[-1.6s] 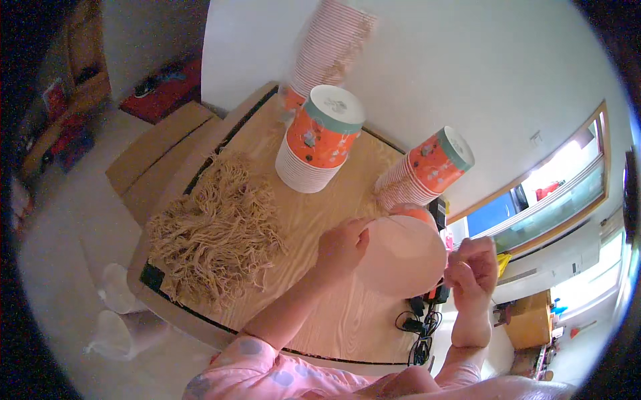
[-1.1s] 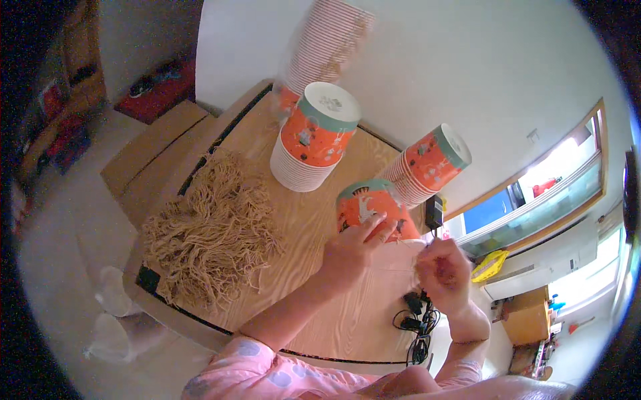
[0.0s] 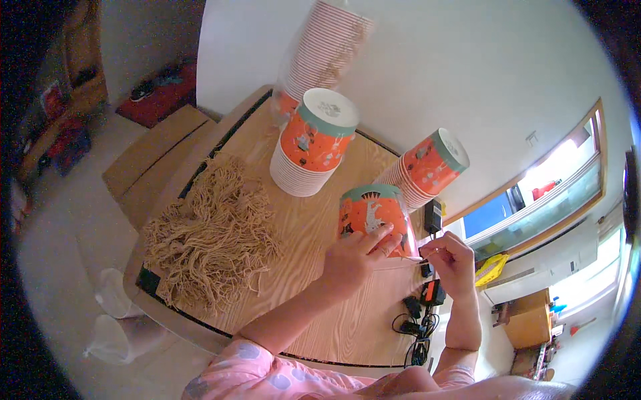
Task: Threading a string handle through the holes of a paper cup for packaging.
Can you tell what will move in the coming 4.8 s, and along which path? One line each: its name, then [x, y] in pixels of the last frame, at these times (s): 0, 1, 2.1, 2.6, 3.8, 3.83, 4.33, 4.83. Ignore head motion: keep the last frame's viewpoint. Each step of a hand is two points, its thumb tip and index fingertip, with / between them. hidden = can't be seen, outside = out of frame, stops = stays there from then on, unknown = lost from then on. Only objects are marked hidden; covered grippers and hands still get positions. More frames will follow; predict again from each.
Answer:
orange paper cup with white interior: [379, 230] [370, 281] [355, 304] [358, 304] [369, 304] [364, 295] [371, 280] [375, 287]
tan twine string: [421, 259] [388, 259] [380, 270] [381, 270] [383, 278] [384, 279] [397, 278] [401, 260]
left hand: [375, 256]/[396, 237] [377, 266]/[386, 251] [373, 268]/[375, 266] [374, 272]/[375, 268] [367, 288]/[367, 278] [366, 289]/[368, 280] [364, 279]/[366, 273] [374, 271]/[380, 265]
right hand: [426, 252]/[428, 246] [391, 262]/[392, 258] [383, 271]/[385, 268] [385, 272]/[386, 269] [388, 275]/[391, 272] [388, 276]/[391, 273] [401, 280]/[403, 278] [411, 258]/[413, 255]

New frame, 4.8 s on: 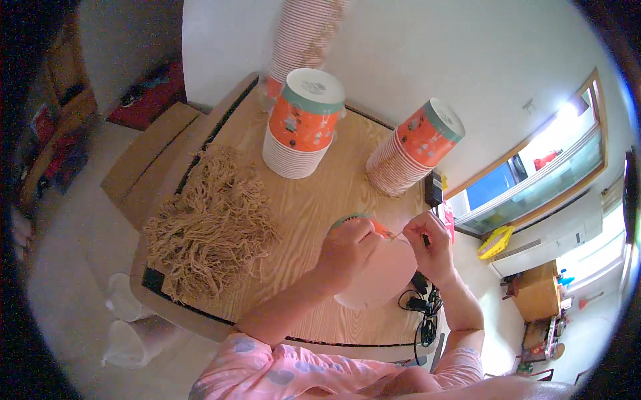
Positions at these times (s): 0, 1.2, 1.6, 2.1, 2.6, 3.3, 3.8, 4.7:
orange paper cup with white interior: [375, 264] [346, 279] [327, 259] [339, 286] [358, 307] stops
tan twine string: [399, 235] [416, 319] [453, 339] [452, 346] [382, 304] [374, 312] stops
left hand: [372, 248]/[377, 241] [315, 252]/[310, 252] [291, 237]/[286, 236] [306, 263]/[300, 262] [372, 315]/[377, 304] [373, 316]/[370, 313] [368, 313]/[362, 313] [366, 318]/[362, 310]
right hand: [409, 232]/[411, 229] [451, 285]/[454, 285] [518, 354]/[511, 359] [515, 337]/[511, 338] [384, 308]/[387, 306] [379, 311]/[379, 304] [375, 308]/[375, 309] [378, 306]/[378, 303]

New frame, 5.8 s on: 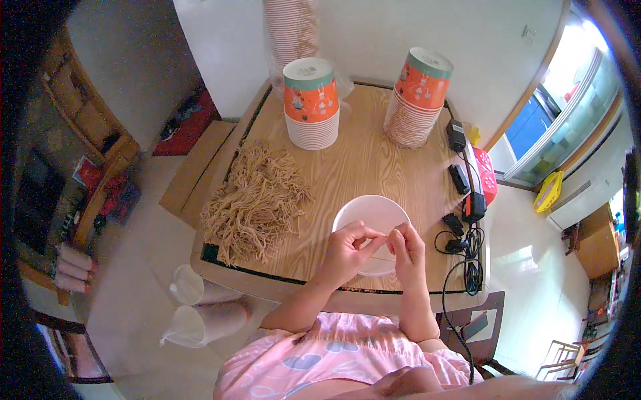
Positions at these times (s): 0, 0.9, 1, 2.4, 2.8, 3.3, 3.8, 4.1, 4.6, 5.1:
orange paper cup with white interior: [372, 234] [372, 234] [372, 234] [372, 234] [380, 245] [393, 256] stops
tan twine string: [384, 250] [385, 246] [384, 246] [364, 232] [384, 253] [382, 249] stops
left hand: [385, 240]/[381, 239] [378, 236]/[373, 237] [377, 234]/[372, 235] [358, 221]/[351, 217] [348, 226]/[348, 216] [360, 238]/[364, 225] stops
right hand: [394, 232]/[393, 243] [395, 230]/[394, 228] [396, 229]/[395, 226] [366, 233]/[369, 233] [371, 243]/[374, 244] stops

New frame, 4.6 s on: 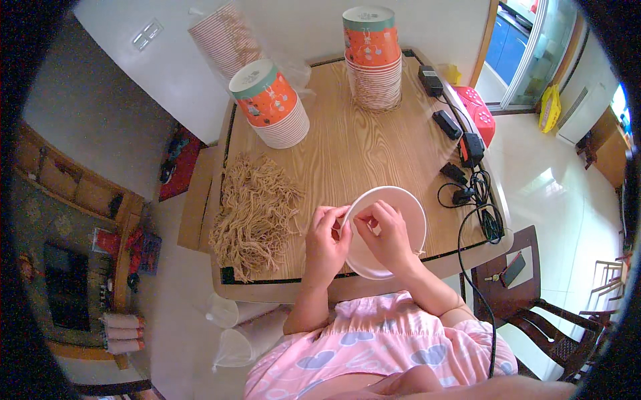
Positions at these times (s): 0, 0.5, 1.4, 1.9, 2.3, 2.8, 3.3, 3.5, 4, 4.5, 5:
tan twine string: [374, 226] [374, 226] [375, 226] [375, 226] [373, 225] [374, 228] [359, 233] stops

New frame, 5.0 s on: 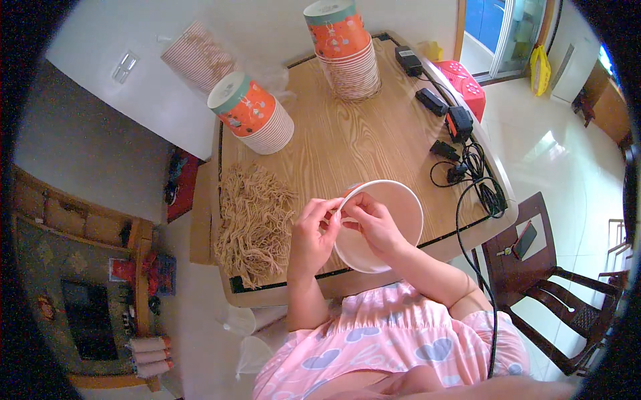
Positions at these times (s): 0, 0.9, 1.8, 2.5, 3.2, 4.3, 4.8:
left hand: [337, 214]/[341, 199] [345, 222]/[344, 202] [340, 213]/[334, 213] [338, 208]/[339, 204] stops
right hand: [349, 204]/[343, 206] [348, 206]/[343, 211] [345, 217]/[348, 216] [354, 208]/[353, 210] [345, 210]/[342, 211] stops

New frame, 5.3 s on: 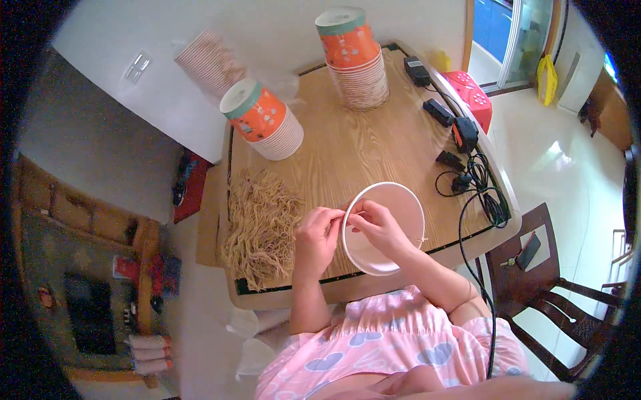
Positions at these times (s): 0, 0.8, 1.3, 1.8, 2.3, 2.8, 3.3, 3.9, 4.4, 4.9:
orange paper cup with white interior: [383, 228] [379, 229] [379, 224] [380, 224] [376, 218] [378, 211] [378, 203] [387, 231] [387, 254] [386, 257]
tan twine string: [357, 228] [352, 229] [347, 217] [352, 219] [351, 213] [337, 220] [354, 219] [373, 208] [375, 216] [373, 219]
left hand: [338, 218]/[339, 212] [336, 222]/[339, 215] [331, 211]/[331, 209] [340, 216]/[342, 202] [335, 208]/[333, 207] [336, 200]/[340, 202] [338, 189]/[342, 190] [356, 193]/[353, 191] [369, 199]/[366, 196] [373, 212]/[375, 208]
right hand: [349, 215]/[346, 217] [346, 217]/[345, 219] [350, 214]/[350, 215] [351, 213]/[350, 215] [351, 209]/[352, 208] [325, 264]/[318, 253] [328, 270]/[316, 251] [382, 192]/[388, 188] [370, 208]/[371, 210] [365, 200]/[368, 203]

